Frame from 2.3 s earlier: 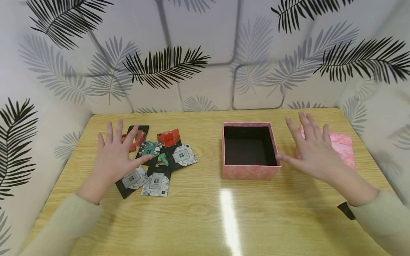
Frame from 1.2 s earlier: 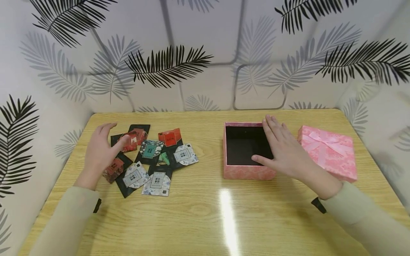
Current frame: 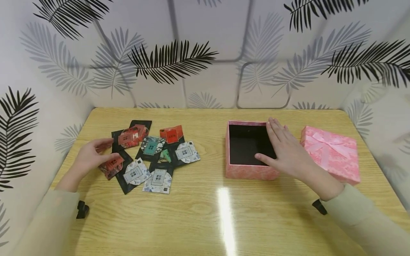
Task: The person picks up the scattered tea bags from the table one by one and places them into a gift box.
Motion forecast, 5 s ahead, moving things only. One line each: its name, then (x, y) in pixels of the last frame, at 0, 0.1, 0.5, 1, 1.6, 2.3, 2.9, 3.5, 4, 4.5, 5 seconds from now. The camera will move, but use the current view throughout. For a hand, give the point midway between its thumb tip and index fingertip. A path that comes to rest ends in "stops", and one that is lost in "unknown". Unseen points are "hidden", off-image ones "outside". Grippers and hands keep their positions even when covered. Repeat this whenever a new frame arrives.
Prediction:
dark red and black tea bag: (113, 164) (113, 164) (114, 163) (115, 164) (114, 165) (113, 167) (114, 159) (139, 142) (164, 130) (188, 125) (213, 119)
left hand: (125, 145) (125, 146) (125, 153) (124, 153) (121, 152) (118, 154) (116, 145) (138, 130) (160, 119) (182, 113) (205, 109)

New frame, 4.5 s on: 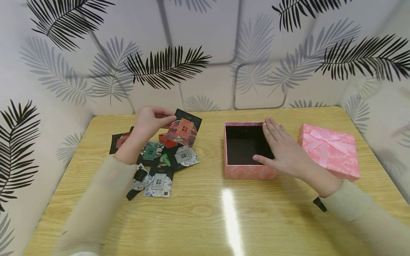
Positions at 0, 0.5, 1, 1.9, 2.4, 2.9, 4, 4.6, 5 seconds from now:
dark red and black tea bag: (184, 128) (209, 121) (232, 127) (242, 151) (242, 155) (241, 157) stops
left hand: (179, 117) (201, 112) (223, 117) (245, 138) (246, 144) (246, 141) (222, 125) (192, 119) (172, 120)

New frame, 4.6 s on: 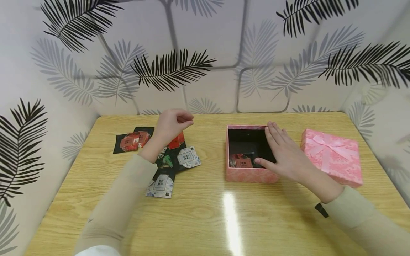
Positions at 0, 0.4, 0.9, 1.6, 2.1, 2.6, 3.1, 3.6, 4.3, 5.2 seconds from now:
red and black tea bag: (127, 143) (127, 143) (127, 143) (127, 143) (127, 143) (127, 143) (128, 142) (127, 143) (125, 142) (138, 134)
left hand: (195, 121) (176, 122) (154, 124) (134, 130) (129, 133) (132, 135) (135, 136) (134, 137) (128, 134) (137, 125)

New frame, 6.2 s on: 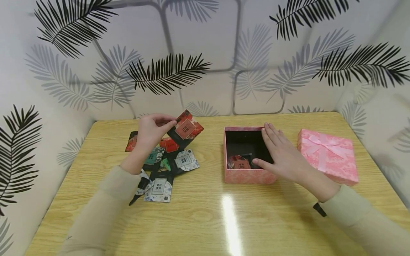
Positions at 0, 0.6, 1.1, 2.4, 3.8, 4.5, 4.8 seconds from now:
red and black tea bag: (186, 130) (210, 128) (234, 135) (244, 158) stops
left hand: (179, 121) (202, 118) (225, 124) (246, 149) (243, 145) (217, 134) (198, 131)

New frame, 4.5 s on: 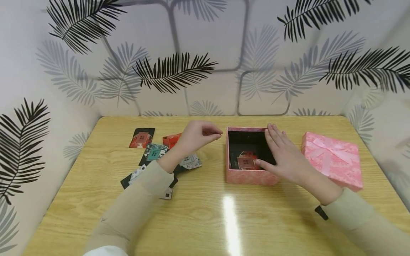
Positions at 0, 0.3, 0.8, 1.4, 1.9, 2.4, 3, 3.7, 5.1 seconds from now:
white floral and black tea bag: (131, 177) (131, 177) (131, 177) (131, 177) (131, 177) (131, 177) (138, 183) (136, 182) (149, 166)
left hand: (221, 134) (201, 130) (171, 131) (150, 144) (144, 154) (144, 166) (149, 169) (147, 168) (149, 152)

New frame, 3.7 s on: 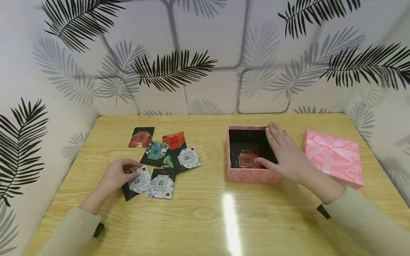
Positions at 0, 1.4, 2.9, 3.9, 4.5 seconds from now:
white floral and black tea bag: (137, 182) (150, 165) (221, 137) (249, 145) (249, 150)
left hand: (147, 167) (149, 151) (209, 127) (239, 133) (243, 139)

